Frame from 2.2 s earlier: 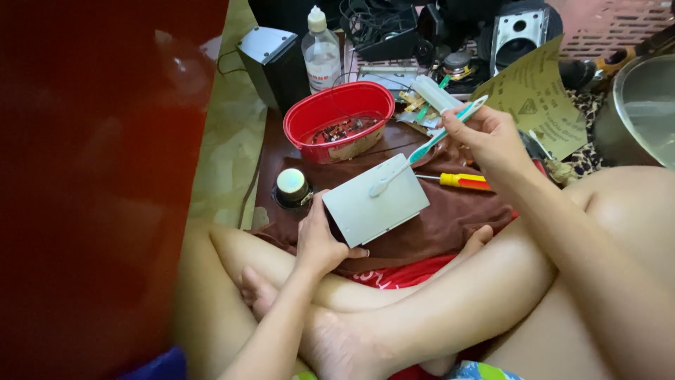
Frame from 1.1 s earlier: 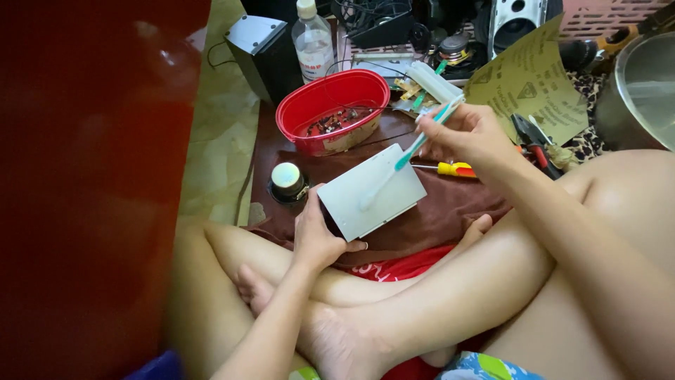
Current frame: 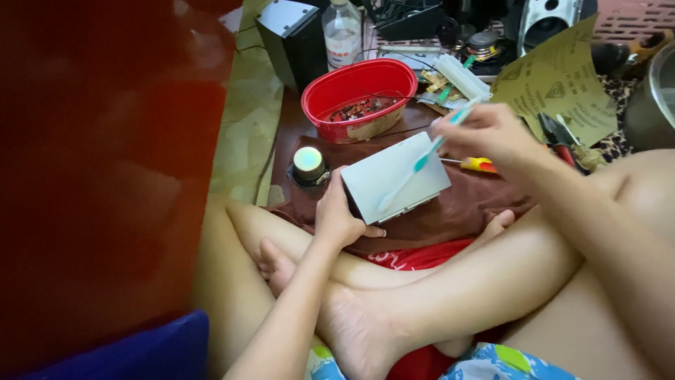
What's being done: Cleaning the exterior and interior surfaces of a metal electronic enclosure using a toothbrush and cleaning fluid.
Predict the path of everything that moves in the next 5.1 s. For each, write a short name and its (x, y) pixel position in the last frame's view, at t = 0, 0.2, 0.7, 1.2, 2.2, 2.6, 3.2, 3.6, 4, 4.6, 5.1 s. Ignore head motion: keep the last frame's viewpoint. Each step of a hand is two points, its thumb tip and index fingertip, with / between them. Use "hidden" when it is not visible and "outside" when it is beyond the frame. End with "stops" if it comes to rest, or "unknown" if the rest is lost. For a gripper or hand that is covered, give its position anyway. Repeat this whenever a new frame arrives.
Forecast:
white and teal toothbrush: (427, 157) (460, 126) (471, 109) (469, 116) (471, 115) (470, 113) (468, 110) (461, 114) (461, 115) (458, 116) (444, 134)
left hand: (386, 234)/(352, 172) (376, 236)/(350, 172) (374, 237)/(348, 175) stops
right hand: (440, 120)/(445, 123) (472, 106)/(471, 115) (490, 83)/(488, 91) (490, 86)/(490, 95) (490, 84)/(488, 95) (491, 82)/(490, 91) (489, 80)/(489, 88) (483, 86)/(481, 95) (484, 85)/(484, 93) (480, 87)/(478, 96) (466, 100)/(464, 109)

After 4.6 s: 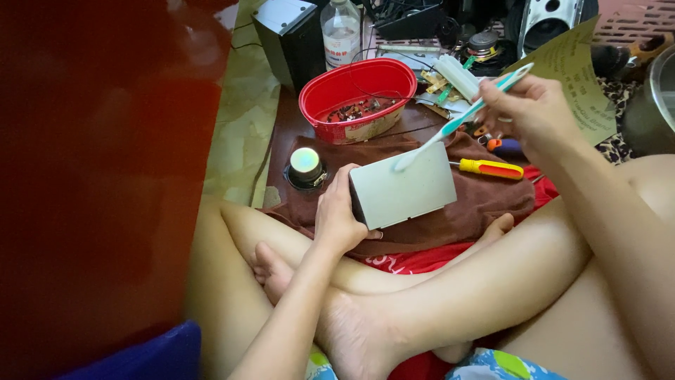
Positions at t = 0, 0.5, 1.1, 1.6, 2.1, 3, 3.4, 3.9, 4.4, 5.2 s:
white and teal toothbrush: (463, 117) (447, 136) (453, 124) (466, 109) (443, 120) (432, 128) (440, 127) (468, 112) (474, 109) (485, 110)
right hand: (486, 87)/(483, 97) (471, 101)/(468, 110) (476, 93)/(471, 96) (490, 79)/(486, 92) (471, 94)/(464, 102) (459, 104)/(449, 112) (467, 101)/(462, 107) (494, 81)/(493, 94) (500, 79)/(498, 90) (513, 78)/(516, 89)

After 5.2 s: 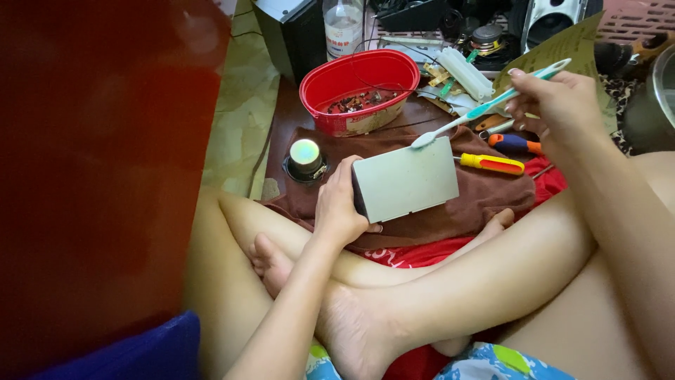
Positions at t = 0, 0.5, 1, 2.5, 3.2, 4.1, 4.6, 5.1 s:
white and teal toothbrush: (490, 104) (503, 99) (496, 102) (481, 113) (451, 148) (441, 157) (441, 155) (436, 159)
left hand: (374, 232)/(361, 162) (374, 232)/(362, 162) (379, 239)/(368, 157) (405, 215)/(354, 142) (403, 204)/(357, 147) (404, 211)/(359, 148) (403, 210)/(357, 147) (404, 212)/(356, 143)
right hand: (521, 72)/(523, 84) (531, 70)/(536, 80) (526, 73)/(530, 84) (498, 77)/(497, 83) (456, 115)/(462, 121) (443, 124)/(451, 134) (443, 115)/(456, 131) (433, 131)/(443, 141)

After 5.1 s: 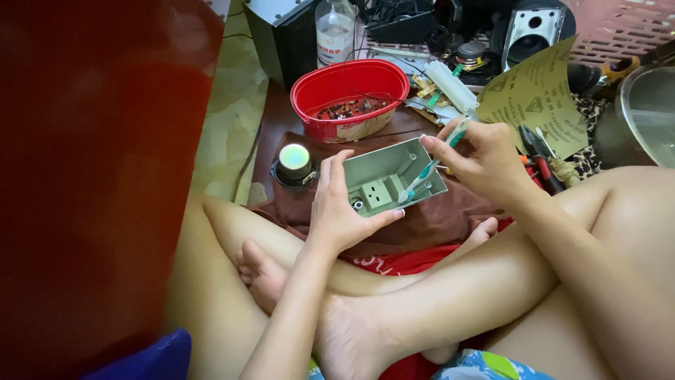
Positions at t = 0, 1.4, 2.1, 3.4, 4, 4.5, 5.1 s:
white and teal toothbrush: (431, 167) (441, 165) (447, 151) (421, 157) (429, 160) (422, 166) (424, 159)
right hand: (429, 140)/(439, 150) (439, 122)/(451, 154) (446, 115)/(453, 142) (418, 144)/(427, 144) (430, 130)/(435, 142) (420, 141)/(424, 149) (423, 132)/(424, 136)

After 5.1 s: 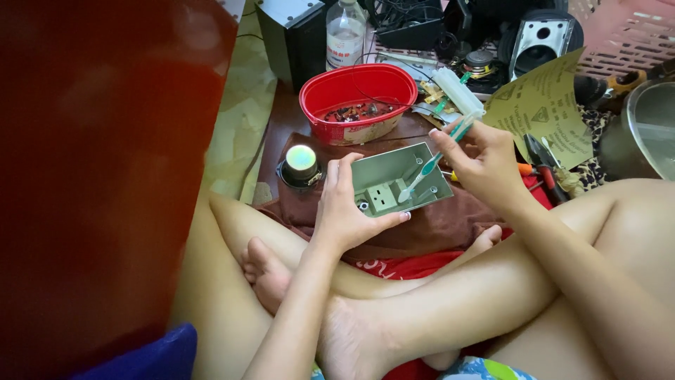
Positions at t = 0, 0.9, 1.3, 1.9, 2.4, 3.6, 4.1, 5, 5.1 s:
right hand: (435, 133)/(436, 137) (435, 135)/(437, 139) (434, 159)/(433, 145) (436, 163)/(436, 167) (436, 164)/(436, 170) (432, 163)/(436, 169) (446, 156)/(446, 161) (431, 164)/(436, 169) (431, 167)/(436, 172)

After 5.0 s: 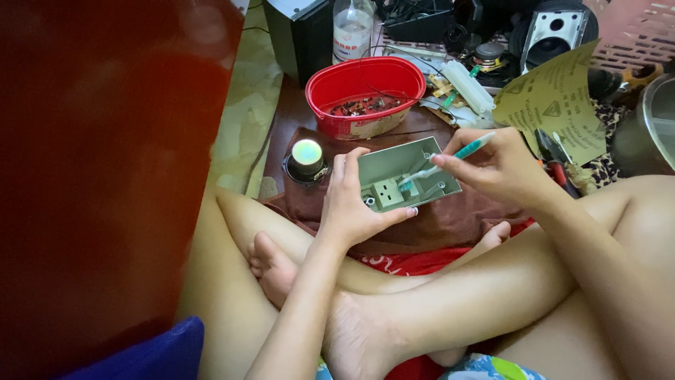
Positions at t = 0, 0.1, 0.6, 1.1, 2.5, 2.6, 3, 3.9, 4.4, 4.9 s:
white and teal toothbrush: (445, 164) (444, 167) (447, 161) (444, 165) (442, 160) (442, 158) (434, 166) (439, 175) stops
right hand: (439, 160)/(444, 165) (439, 163)/(444, 168) (443, 155)/(445, 160) (442, 158)/(445, 164) (435, 148)/(438, 157) (436, 145)/(437, 153) (432, 165)/(428, 171) (437, 174)/(441, 188) (435, 176)/(442, 190) (441, 177)/(438, 185)

